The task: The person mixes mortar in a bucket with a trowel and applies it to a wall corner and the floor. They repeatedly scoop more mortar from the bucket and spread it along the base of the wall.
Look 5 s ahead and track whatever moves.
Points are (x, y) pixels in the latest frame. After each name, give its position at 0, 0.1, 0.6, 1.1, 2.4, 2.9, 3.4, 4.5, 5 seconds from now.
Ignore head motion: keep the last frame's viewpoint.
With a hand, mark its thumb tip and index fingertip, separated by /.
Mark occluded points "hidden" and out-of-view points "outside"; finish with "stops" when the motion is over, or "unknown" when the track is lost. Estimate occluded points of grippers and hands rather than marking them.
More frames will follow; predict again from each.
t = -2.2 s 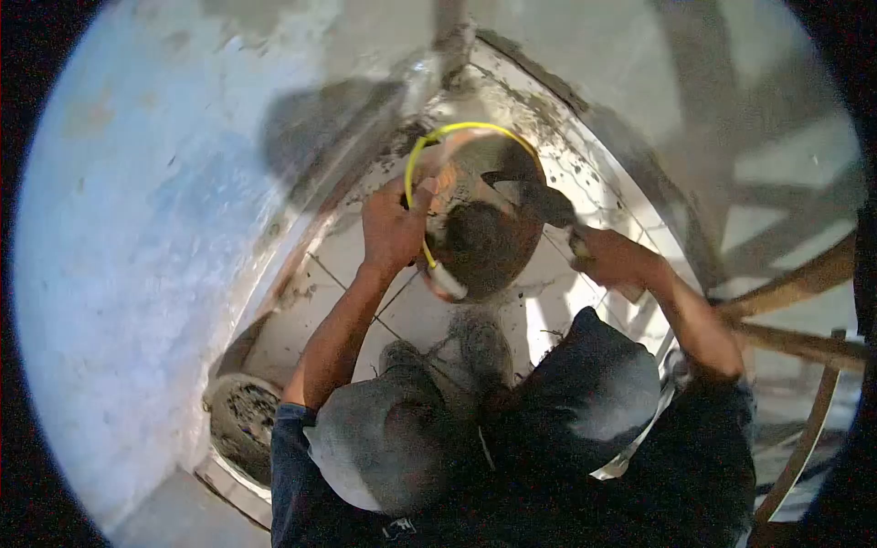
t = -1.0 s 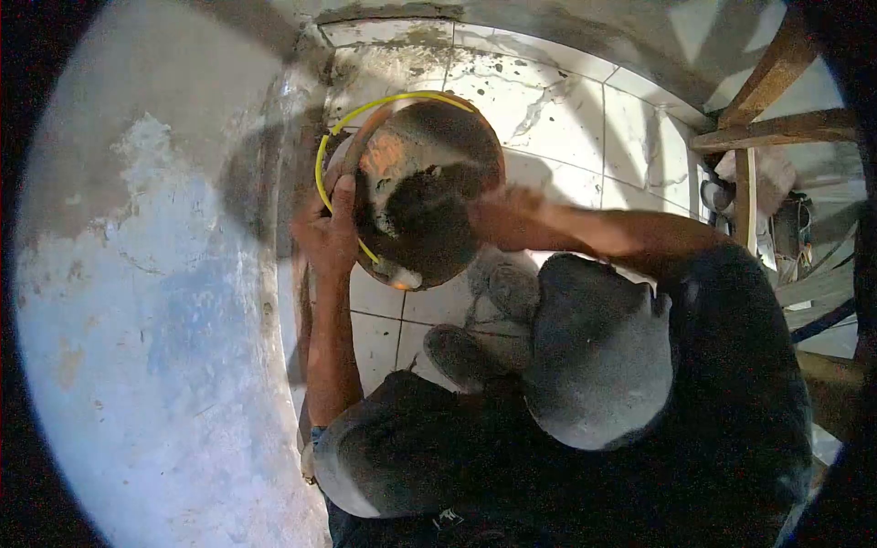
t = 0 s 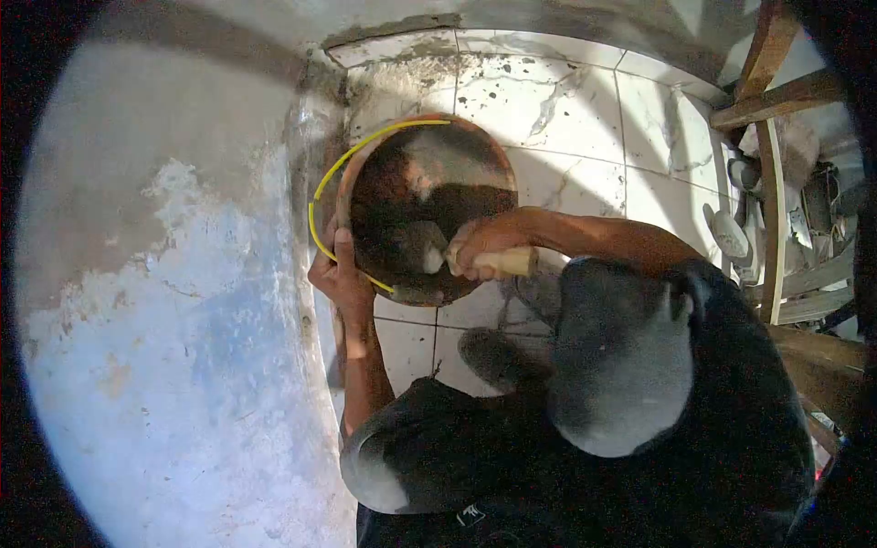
orange bucket with yellow handle: (425, 210) (430, 210) (446, 212) (444, 204) (450, 210) (431, 231) (429, 210) (405, 214) (372, 308)
trowel with wooden handle: (448, 253) (450, 249) (477, 237) (471, 245) (476, 182) (483, 248) (457, 247) (472, 262) (464, 139)
left hand: (342, 227)/(338, 213) (347, 222)/(345, 211) (378, 208)/(370, 194) (370, 199)/(366, 183) (391, 213)/(377, 203) (362, 243)/(359, 227) (353, 231)/(347, 219) (338, 239)/(338, 224) (296, 346)/(297, 333)
right hand: (463, 273)/(465, 276) (468, 271)/(469, 273) (497, 232)/(490, 214) (473, 209)/(479, 199) (490, 196)/(500, 180) (493, 259)/(499, 259) (481, 267)/(477, 274) (516, 290)/(503, 288) (493, 175)/(463, 171)

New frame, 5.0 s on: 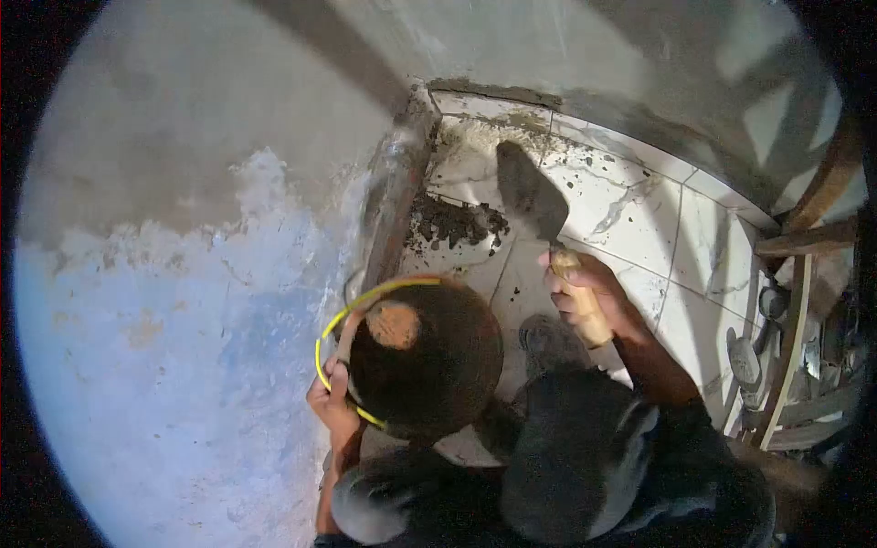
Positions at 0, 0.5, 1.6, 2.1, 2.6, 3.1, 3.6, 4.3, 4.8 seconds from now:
orange bucket with yellow handle: (418, 356) (401, 365) (394, 375) (399, 359) (409, 356) (404, 359) (403, 362) (404, 360) (414, 352)
trowel with wooden handle: (552, 240) (442, 160) (430, 177) (442, 140) (432, 144) (434, 131) (442, 136) (437, 187) (425, 205)
left hand: (337, 368)/(340, 355) (336, 396)/(337, 394) (330, 409)/(333, 415) (334, 390)/(338, 393) (341, 385)/(344, 386) (340, 393)/(341, 390) (339, 397)/(339, 401) (335, 391)/(340, 395) (340, 368)/(339, 367)
right hand: (568, 280)/(541, 266) (429, 179)/(437, 180) (433, 185)/(424, 197) (443, 138)/(440, 147) (416, 160)/(417, 161) (423, 151)/(425, 149) (437, 141)/(442, 146) (433, 199)/(429, 196) (417, 216)/(417, 225)

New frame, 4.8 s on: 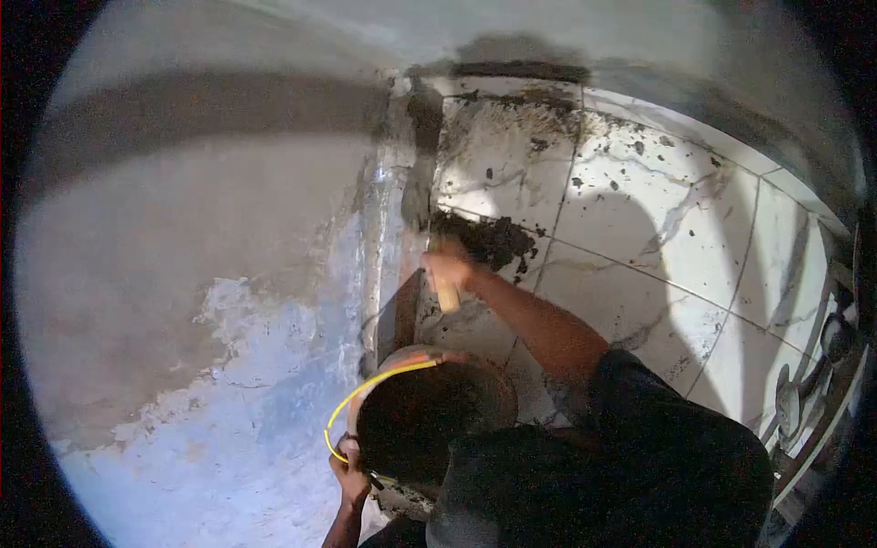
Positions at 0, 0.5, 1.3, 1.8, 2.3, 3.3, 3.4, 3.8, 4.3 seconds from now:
orange bucket with yellow handle: (425, 414) (451, 355) (426, 362) (433, 422) (422, 422) (428, 418) stops
trowel with wooden handle: (429, 238) (537, 334) (506, 382) (425, 202) (456, 219) (401, 224) (389, 250) (408, 195) (432, 179)
left hand: (353, 443)/(355, 434) (384, 367)/(382, 355) (339, 394)/(362, 388) (364, 452)/(372, 441) (360, 454)/(365, 442) stops
right hand: (420, 257)/(423, 263) (590, 382)/(579, 343) (546, 416)/(522, 405) (414, 242)/(425, 225) (461, 239)/(464, 230) (414, 222)/(405, 246) (400, 239)/(396, 267) (406, 195)/(406, 221) (439, 181)/(432, 198)

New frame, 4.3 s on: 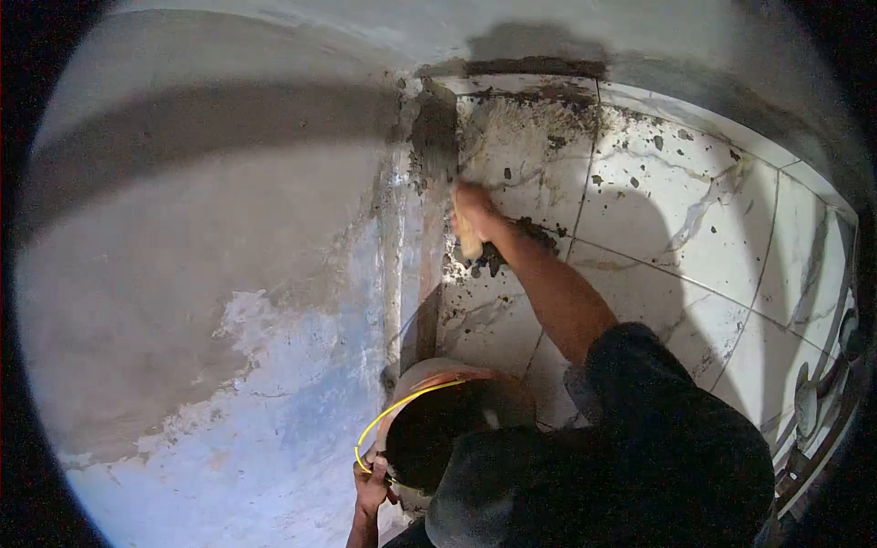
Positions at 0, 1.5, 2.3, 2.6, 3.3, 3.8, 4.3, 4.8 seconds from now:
trowel with wooden handle: (449, 181) (437, 157) (453, 197) (452, 166) (433, 230) (432, 230) (438, 210) (448, 204)
right hand: (457, 183)/(450, 200) (443, 150)/(434, 174) (458, 201)/(454, 222) (463, 165)/(453, 184) (442, 227)/(433, 251) (438, 225)/(432, 250) (445, 209)/(436, 232) (453, 201)/(443, 223)

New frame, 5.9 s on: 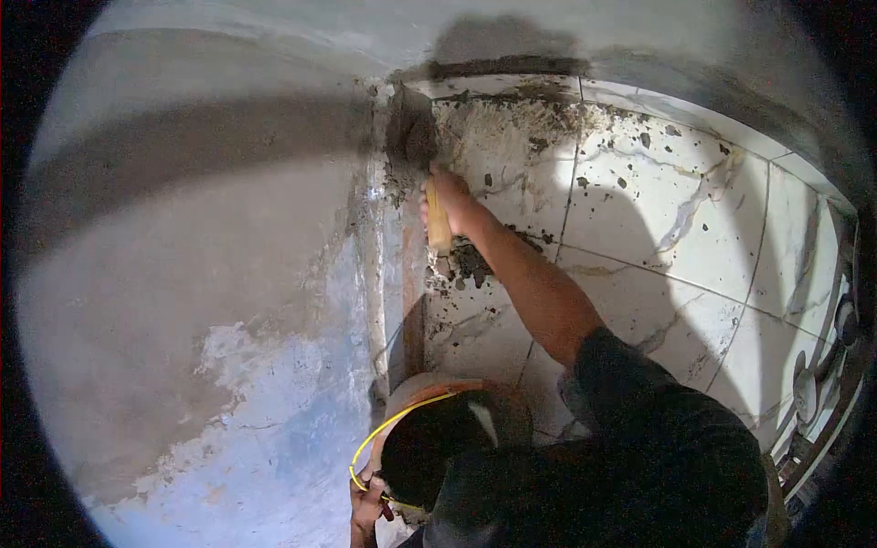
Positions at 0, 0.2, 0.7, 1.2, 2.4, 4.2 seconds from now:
orange bucket with yellow handle: (444, 434) (445, 437) (445, 441) (450, 392) (453, 425) (437, 442)
trowel with wooden handle: (428, 173) (428, 190) (421, 211) (539, 367) (510, 387) (469, 196)
left hand: (381, 479)/(384, 464) (376, 477)/(380, 464) (376, 478)/(383, 459) (367, 434)/(381, 431) (393, 442)/(395, 421) (369, 473)/(372, 457)
right hand: (434, 167)/(425, 188) (431, 184)/(424, 204) (426, 210)/(417, 240) (586, 385)/(573, 361) (549, 420)/(559, 406) (457, 231)/(458, 211)

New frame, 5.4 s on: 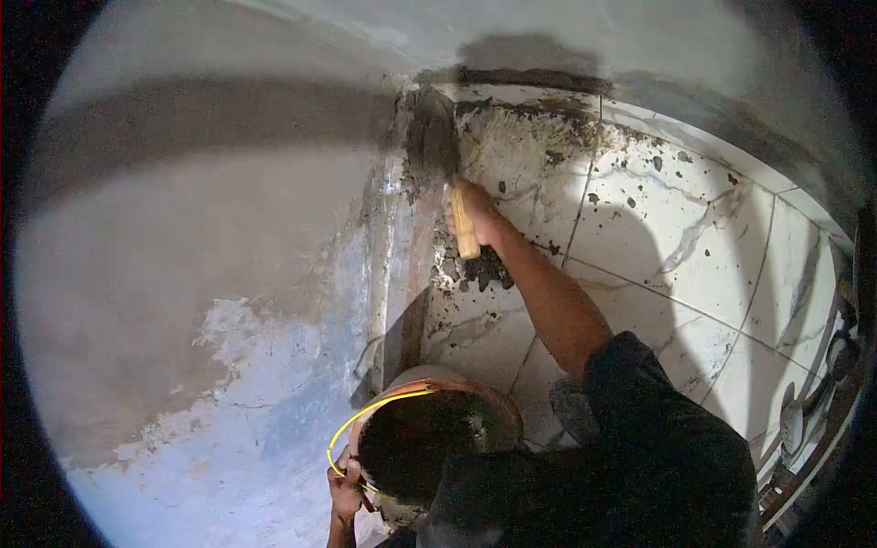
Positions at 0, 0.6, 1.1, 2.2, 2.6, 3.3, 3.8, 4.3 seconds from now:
trowel with wooden handle: (449, 178) (446, 176) (462, 182) (456, 166) (443, 156) (454, 161) (445, 165) (445, 159)
right hand: (456, 176)/(449, 197) (452, 170)/(438, 191) (467, 178)/(452, 193) (464, 161)/(454, 176) (450, 148)/(438, 164) (461, 153)/(451, 167) (450, 158)/(441, 180) (451, 150)/(442, 169)

